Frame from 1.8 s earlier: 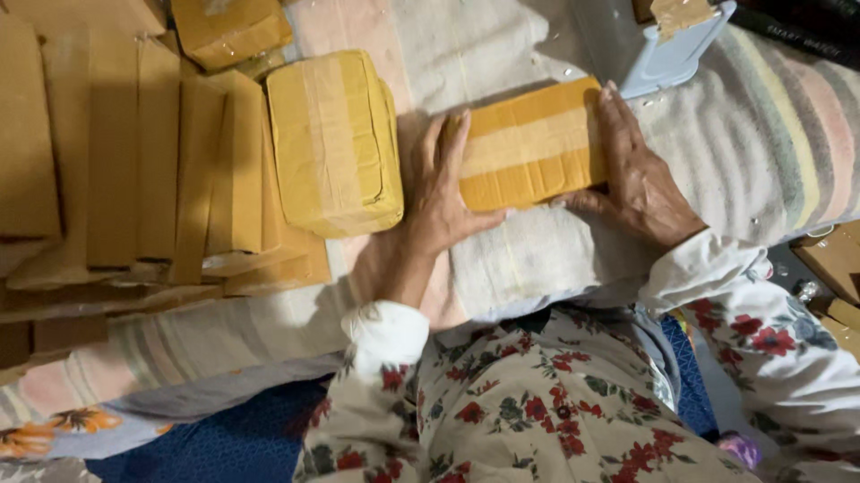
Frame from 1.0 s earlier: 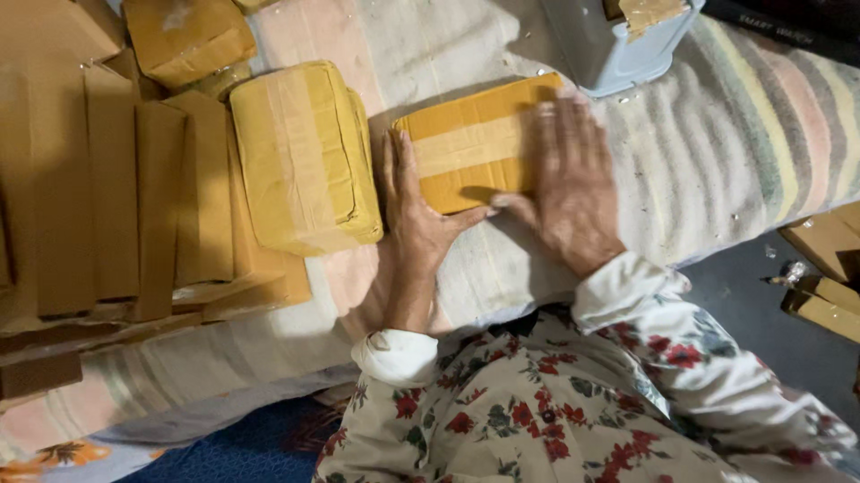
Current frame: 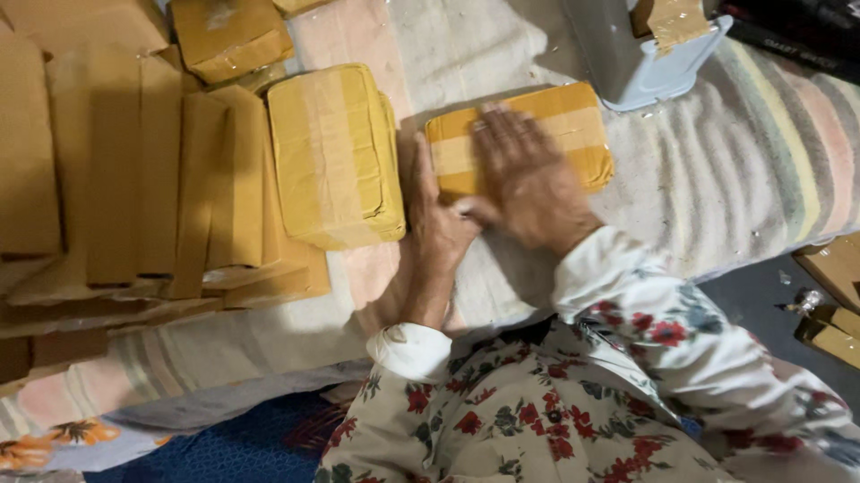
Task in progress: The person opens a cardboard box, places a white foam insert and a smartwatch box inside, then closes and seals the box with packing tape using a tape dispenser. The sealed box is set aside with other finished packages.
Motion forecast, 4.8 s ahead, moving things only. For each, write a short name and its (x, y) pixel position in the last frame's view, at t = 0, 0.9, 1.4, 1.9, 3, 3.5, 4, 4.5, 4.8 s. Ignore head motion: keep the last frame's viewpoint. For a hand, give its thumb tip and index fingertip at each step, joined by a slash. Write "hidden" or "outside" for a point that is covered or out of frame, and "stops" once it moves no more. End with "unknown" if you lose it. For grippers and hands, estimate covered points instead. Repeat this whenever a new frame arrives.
small taped yellow-brown cardboard box: (519, 144) (531, 162) (506, 182) (574, 149) (559, 146) (551, 131) (561, 128) (562, 128) (564, 118)
left hand: (474, 192)/(417, 138) (476, 168)/(460, 145) (464, 194)/(427, 150) (554, 189)/(489, 111) (533, 155)/(504, 135) (499, 139)/(495, 123) (542, 185)/(480, 93) (567, 175)/(462, 81) (638, 211)/(470, 65)
right hand: (455, 208)/(484, 121) (600, 168)/(626, 114) (528, 264)/(630, 141) (621, 208)/(754, 55) (566, 165)/(598, 124) (576, 119)/(592, 91) (652, 104)/(610, 62) (586, 177)/(627, 110) (571, 194)/(630, 149)

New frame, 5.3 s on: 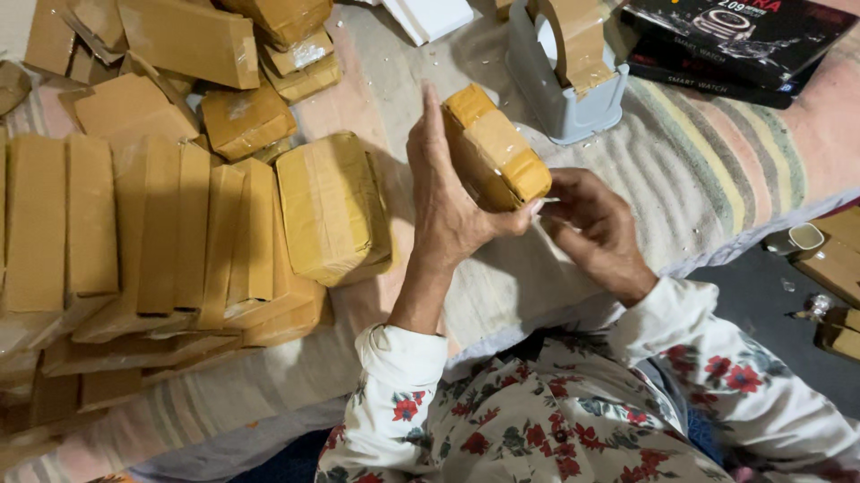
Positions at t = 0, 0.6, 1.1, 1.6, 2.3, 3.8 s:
small taped yellow-brown cardboard box: (492, 148) (486, 183) (490, 197) stops
roll of brown packing tape: (570, 35) (570, 35) (570, 35) (582, 17) (591, 6) (583, 33)
left hand: (541, 198)/(421, 90) (553, 223)/(533, 99) (575, 135)/(545, 83) (557, 43)/(556, 48) (608, 35)/(596, 19) (625, 95)/(583, 136)
right hand: (551, 221)/(544, 178) (632, 52)/(650, 31) (593, 70)/(621, 33) (613, 77)/(638, 39) (639, 96)/(657, 60) (619, 141)/(633, 140)

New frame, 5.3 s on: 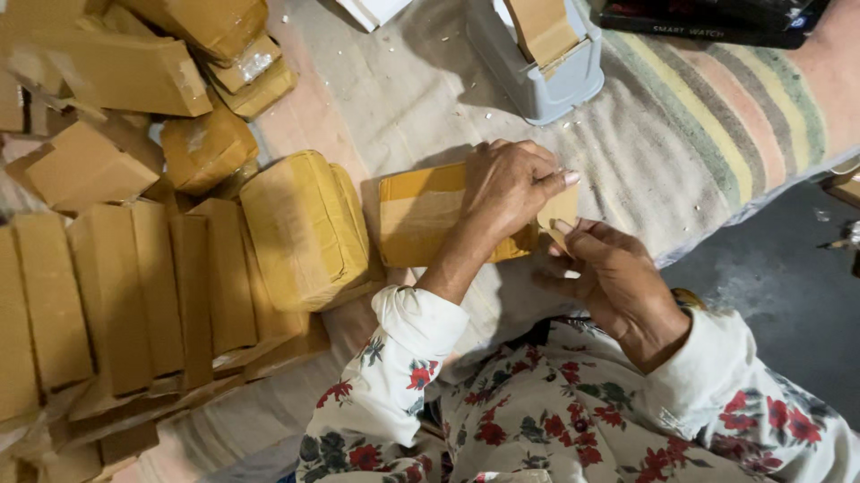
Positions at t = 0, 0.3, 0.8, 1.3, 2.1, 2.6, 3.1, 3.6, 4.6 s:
small taped yellow-brown cardboard box: (457, 213) (449, 211) (385, 231) (355, 249) (361, 242) (373, 237) (406, 229) (396, 238) (396, 245)
strip of brown packing tape: (559, 207) (551, 194) (401, 200) (367, 255) (368, 243) (380, 237) (412, 227) hidden hidden
left hand: (576, 178)/(556, 178) (558, 163)/(535, 173) (356, 164)/(375, 172) (326, 213)/(345, 199) (341, 203)/(346, 184) (365, 193)/(359, 171) (392, 182)/(377, 151) (357, 189)/(375, 177) (342, 197)/(337, 154)
right hand: (574, 233)/(558, 224) (565, 215)/(545, 204) (436, 239)/(444, 185) (390, 292)/(408, 233) (390, 293)/(409, 243) (392, 281)/(416, 247) (425, 275)/(448, 265) (429, 334)/(436, 240) (382, 189)/(365, 177)

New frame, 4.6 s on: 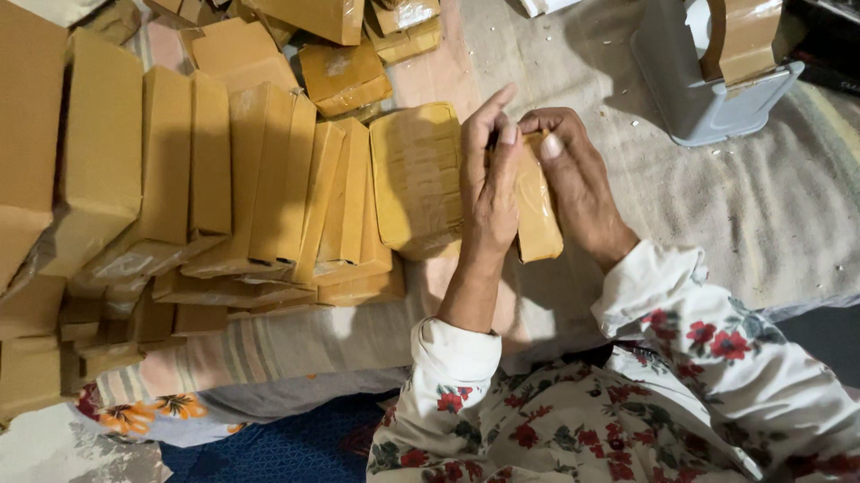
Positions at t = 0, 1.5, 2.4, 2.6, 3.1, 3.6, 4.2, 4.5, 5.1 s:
small taped yellow-brown cardboard box: (532, 196) (594, 169) (592, 187) (625, 169) (598, 173) (620, 206) (605, 167) (595, 177) (596, 206)
left hand: (508, 131)/(508, 94) (512, 115)/(552, 115) (621, 199)/(585, 174) (630, 196)/(590, 152) (598, 176)/(576, 153) (548, 163)/(563, 144) (573, 146)/(548, 125) (588, 155)/(549, 138) (578, 183)/(554, 175)
right hand: (550, 132)/(524, 124) (664, 81)/(644, 114) (572, 148)/(564, 102) (697, 82)/(658, 78) (659, 203)/(650, 167) (671, 269)/(676, 186) (643, 199)/(653, 153) (642, 200)/(640, 152) (612, 188)/(620, 179)

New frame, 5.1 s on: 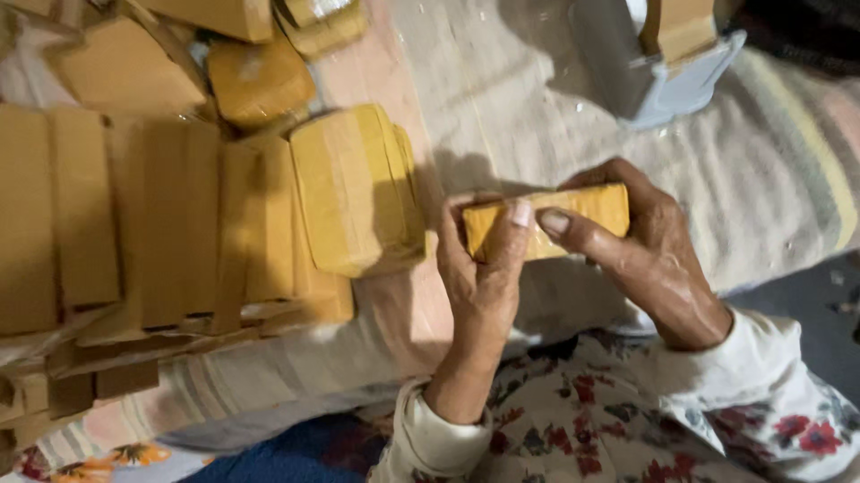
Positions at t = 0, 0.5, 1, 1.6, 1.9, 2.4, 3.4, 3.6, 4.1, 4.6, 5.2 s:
small taped yellow-brown cardboard box: (546, 223) (542, 219) (525, 187) (560, 152) (501, 168) stops
roll of brown packing tape: (672, 21) (672, 21) (672, 21) (672, 21) (672, 21) outside outside (664, 4) (652, 1) (655, 3) (671, 14)
left hand: (519, 212)/(496, 199) (491, 209)/(494, 201) (471, 200)/(443, 167) (594, 226)/(562, 93) (647, 185)/(617, 97) outside/(600, 40) (677, 54)/(664, 33) (675, 63)/(656, 45) (656, 28)/(647, 27) (659, 51)/(645, 49) (693, 123)/(648, 152)
right hand: (553, 217)/(565, 199) (558, 196)/(555, 192) (618, 156)/(575, 186) (607, 238)/(586, 204) (746, 103)/(737, 99) (664, 53)/(709, 12) (703, 135)/(760, 50) (706, 146)/(756, 64) (690, 136)/(737, 70) (724, 140)/(772, 60) (685, 154)/(722, 111)

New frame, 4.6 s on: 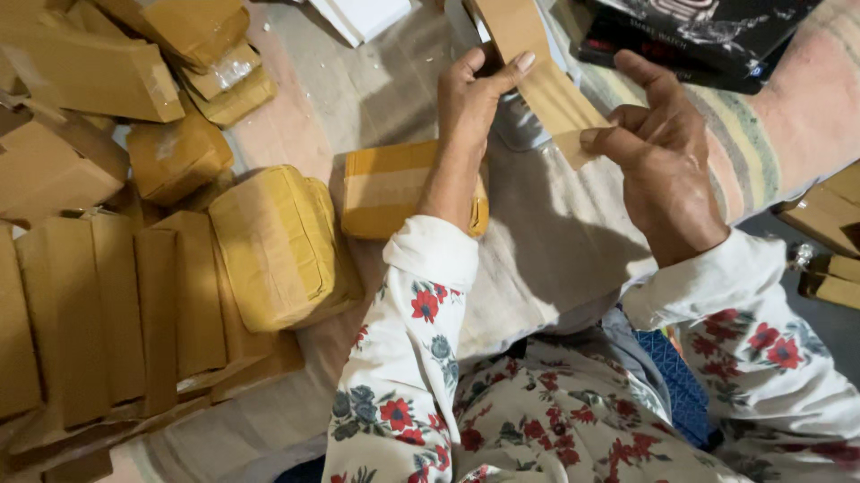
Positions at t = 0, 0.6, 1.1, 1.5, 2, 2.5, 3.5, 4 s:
small taped yellow-brown cardboard box: (414, 190) (414, 190) (414, 190) (414, 186) (423, 184) (383, 178) (354, 195) (355, 192)
strip of brown packing tape: hidden (564, 143) (564, 166) (510, 193) (502, 186) (409, 175) (356, 207) (355, 199)
left hand: (531, 65)/(521, 63) (572, 129)/(543, 157) (562, 120)/(552, 126) (525, 163)/(503, 163) (518, 158)/(492, 162) (402, 133)/(388, 146) (354, 172)/(355, 154) (348, 150)/(334, 111)
right hand: (594, 146)/(622, 67) (572, 157)/(600, 110) (570, 180)/(593, 141) (520, 215)/(527, 204) (517, 207)/(501, 193) (426, 212)/(436, 173) (357, 243)/(393, 197) (393, 268)/(402, 241)

